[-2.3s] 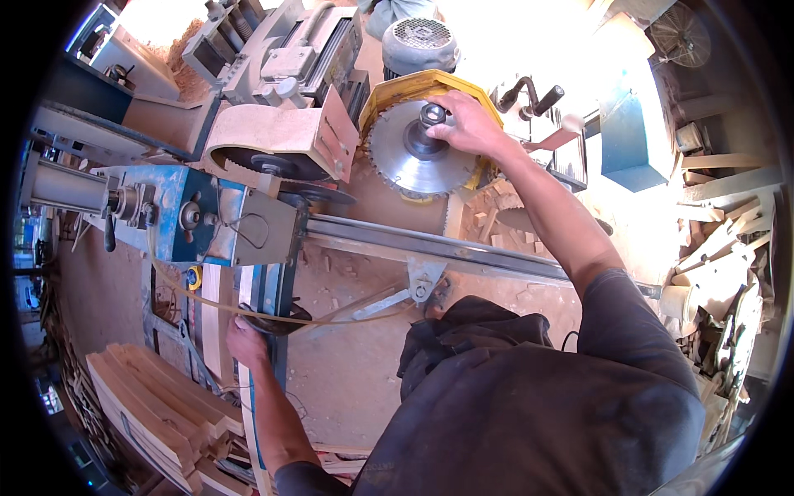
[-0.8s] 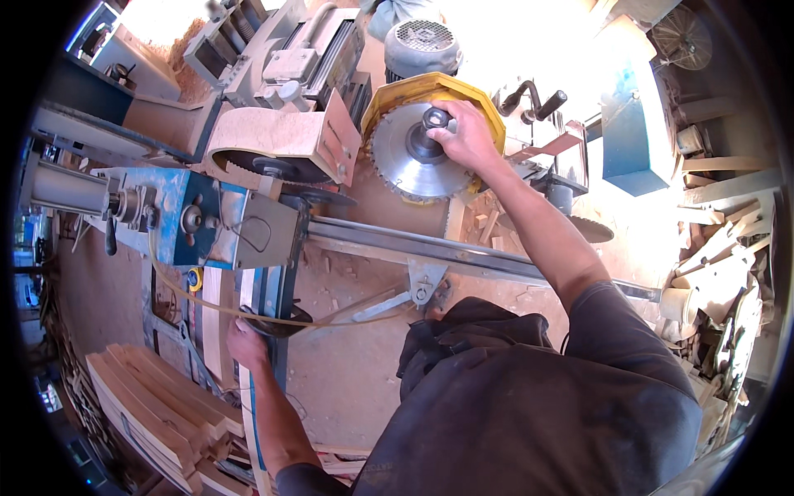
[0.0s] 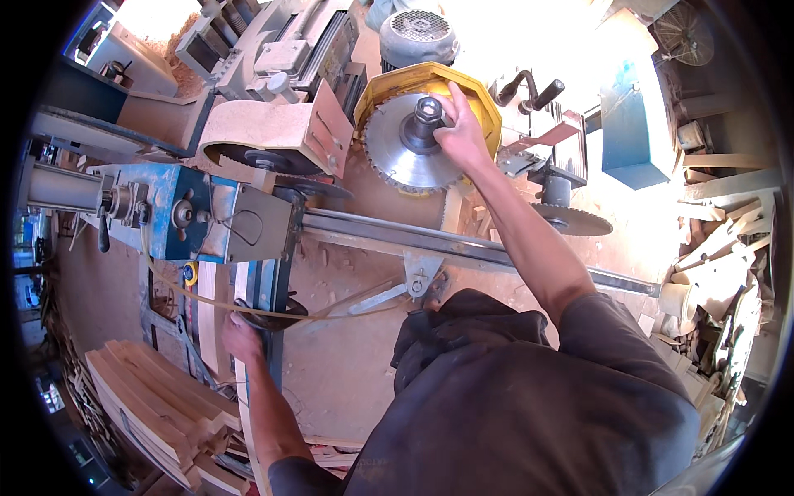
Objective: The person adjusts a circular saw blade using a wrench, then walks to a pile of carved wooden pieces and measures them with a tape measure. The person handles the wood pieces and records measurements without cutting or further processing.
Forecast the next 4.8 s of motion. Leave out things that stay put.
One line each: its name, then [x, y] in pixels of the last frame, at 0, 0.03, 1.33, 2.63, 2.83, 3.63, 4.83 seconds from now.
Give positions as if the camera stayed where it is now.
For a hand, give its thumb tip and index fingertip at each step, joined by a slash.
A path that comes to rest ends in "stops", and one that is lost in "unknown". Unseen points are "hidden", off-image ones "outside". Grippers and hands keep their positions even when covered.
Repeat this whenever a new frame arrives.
flat steel ring wrench: [189, 345] [189, 345] [189, 345] [177, 401] [280, 325] [486, 203] [459, 154]
left hand: [234, 314]/[236, 315] [233, 314]/[236, 315] [244, 308]/[242, 303] [203, 405]/[190, 399] [311, 362]/[277, 343] [383, 180]/[388, 174] unknown
right hand: [444, 133]/[453, 90] [448, 139]/[457, 96] [467, 115]/[471, 78] [435, 197]/[437, 171] [381, 298]/[368, 280] [484, 223]/[476, 226] [469, 165]/[467, 174]

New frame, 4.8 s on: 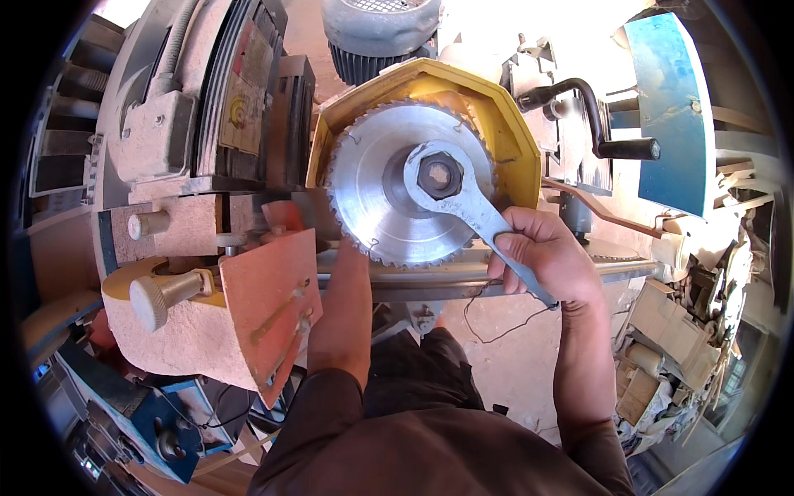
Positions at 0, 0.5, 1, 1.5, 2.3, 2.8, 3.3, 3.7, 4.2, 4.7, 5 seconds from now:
flat steel ring wrench: [481, 218] [487, 214] [432, 243] [390, 234] [487, 217] [486, 212] [442, 243] [403, 235] [455, 248] [480, 223] [478, 222]
right hand: [497, 235]/[493, 248] [506, 225]/[493, 242] [439, 259]/[417, 256] [382, 257]/[372, 234] [501, 219]/[496, 240] [502, 212]/[499, 240] [461, 246]/[439, 265] [394, 239]/[373, 233] [451, 263]/[434, 257] [485, 243]/[474, 243] [499, 237]/[482, 239]

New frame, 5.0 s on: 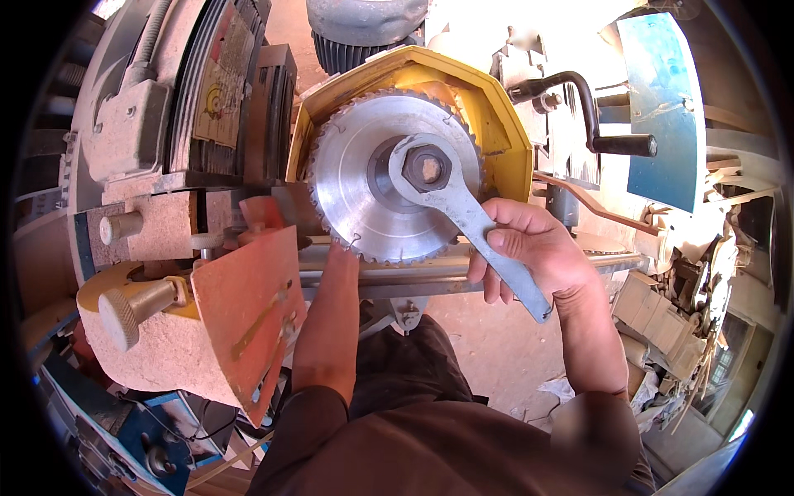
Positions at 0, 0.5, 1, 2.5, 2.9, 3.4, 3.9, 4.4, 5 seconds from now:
flat steel ring wrench: [469, 217] [456, 228] [444, 241] [411, 246] [510, 320] [553, 372] [611, 369] [621, 383] [641, 310]
thin metal locking pin on a wire: hidden hidden hidden hidden hidden [430, 313] [544, 395] [607, 367] [651, 266]
right hand: [489, 232]/[471, 234] [485, 273]/[461, 285] [455, 306]/[441, 323] [414, 315]/[399, 335] [495, 377]/[480, 376] [539, 386]/[530, 376] [613, 365]/[615, 361] [625, 380]/[628, 378] [613, 312]/[609, 306]

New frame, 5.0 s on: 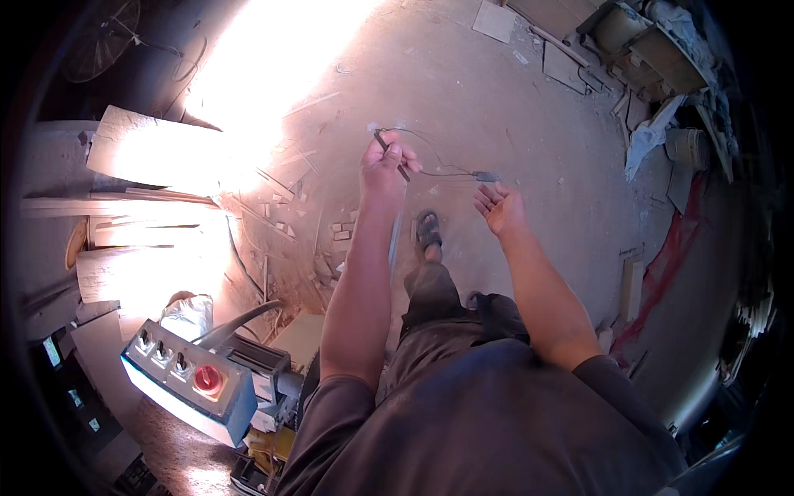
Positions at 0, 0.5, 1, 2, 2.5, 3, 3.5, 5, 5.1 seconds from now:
flat steel ring wrench: [485, 177] [387, 164] [435, 192] hidden hidden hidden hidden hidden hidden
thin metal locking pin on a wire: [392, 155] [351, 176] hidden hidden hidden hidden hidden hidden hidden
yellow tape measure: hidden hidden hidden outside outside hidden hidden [722, 319] [724, 317]
left hand: [394, 148]/[397, 136] [367, 172]/[363, 165] [367, 152]/[366, 154] [561, 411]/[563, 398] [560, 439]/[566, 430] [517, 451]/[520, 442] [527, 438]/[528, 434] [673, 267]/[669, 261] [676, 266]/[672, 260]
right hand: [498, 186]/[488, 185] [511, 275]/[512, 269] [507, 331]/[510, 324] [490, 468]/[492, 463] outside outside outside [721, 320]/[721, 315] [722, 318]/[721, 313]

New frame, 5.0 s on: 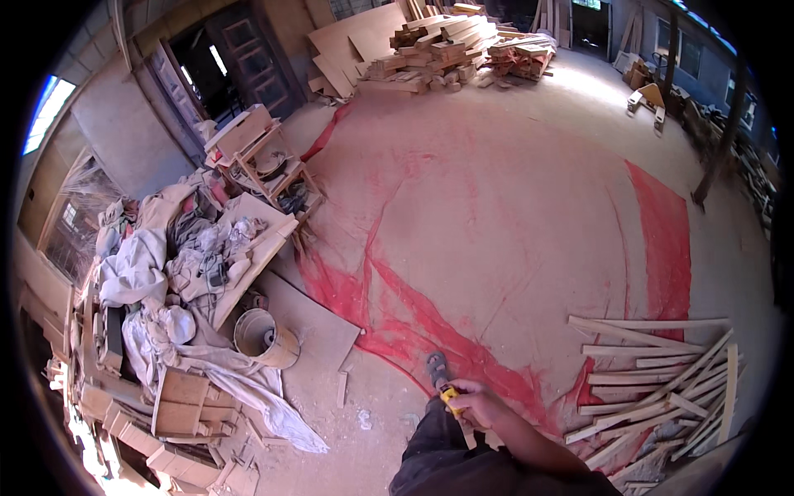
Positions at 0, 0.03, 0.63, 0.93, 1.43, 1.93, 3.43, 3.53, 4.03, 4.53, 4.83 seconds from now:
yellow tape measure: [452, 398] [451, 373] [451, 197] [432, 137] [431, 89] [423, 72] [381, 70] [374, 70] [352, 71] [362, 82] [370, 83]
left hand: [385, 484]/[382, 482] [386, 474]/[382, 472] [450, 198]/[450, 199] [428, 143]/[427, 142] [365, 88]/[364, 87] [363, 74]/[360, 78] [377, 58]/[380, 59] [381, 62]/[383, 62] [382, 66]/[383, 67] [383, 63]/[387, 62] [389, 62]/[394, 60]
right hand: [456, 396]/[447, 388] [456, 378]/[448, 371] [446, 204]/[449, 208] [430, 141]/[426, 145] [437, 106]/[438, 112] [424, 80]/[424, 83] [384, 72]/[382, 73] [377, 72]/[376, 72] [357, 73]/[355, 73] [366, 81]/[364, 81] [374, 81]/[373, 83]

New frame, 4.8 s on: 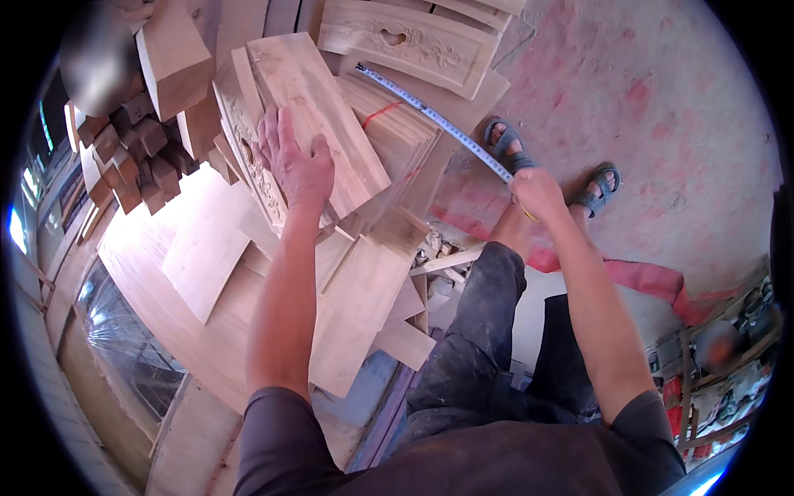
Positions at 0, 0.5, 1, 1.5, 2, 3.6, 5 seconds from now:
yellow tape measure: [527, 205] [510, 174] [514, 176] [521, 177] [511, 166] [516, 169] [504, 164]
left hand: [318, 138]/[287, 108] [310, 141]/[299, 121] [310, 138]/[303, 120] [320, 141]/[315, 123] [317, 136]/[313, 120] [321, 142]/[318, 126] [318, 147]/[319, 129]
right hand: [517, 185]/[514, 192] [501, 168]/[496, 171] [503, 166]/[498, 168] [509, 168]/[509, 170] [499, 157]/[500, 160] [505, 160]/[504, 164] [497, 159]/[493, 163]

